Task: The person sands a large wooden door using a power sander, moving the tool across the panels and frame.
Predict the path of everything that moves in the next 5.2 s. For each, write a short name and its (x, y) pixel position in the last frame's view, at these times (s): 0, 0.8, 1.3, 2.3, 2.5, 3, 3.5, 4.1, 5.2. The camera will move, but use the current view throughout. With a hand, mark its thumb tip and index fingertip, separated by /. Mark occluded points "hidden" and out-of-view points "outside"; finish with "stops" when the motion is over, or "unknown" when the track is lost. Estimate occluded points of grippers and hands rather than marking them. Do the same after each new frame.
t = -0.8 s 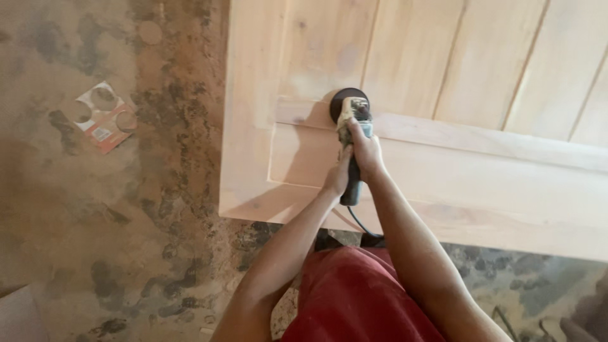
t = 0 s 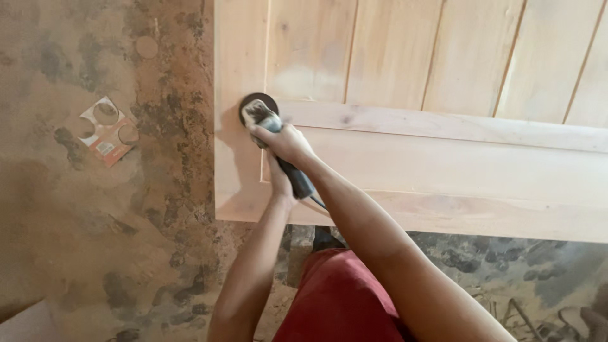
corded power sander with round black disc: (274, 136) (351, 138) (286, 134) (404, 141) (350, 134) (279, 161) (374, 264) (456, 310) outside
left hand: (270, 150)/(292, 145) (349, 151)/(360, 164) (282, 149)/(304, 151) (402, 155)/(397, 163) (347, 148)/(358, 164) (270, 171)/(291, 166) (352, 262)/(361, 275) outside outside
right hand: (253, 130)/(275, 142) (349, 123)/(342, 131) (268, 123)/(270, 136) (414, 127)/(400, 133) (349, 118)/(341, 125) (261, 160)/(267, 162) (369, 283)/(368, 272) (454, 307)/(446, 301) outside

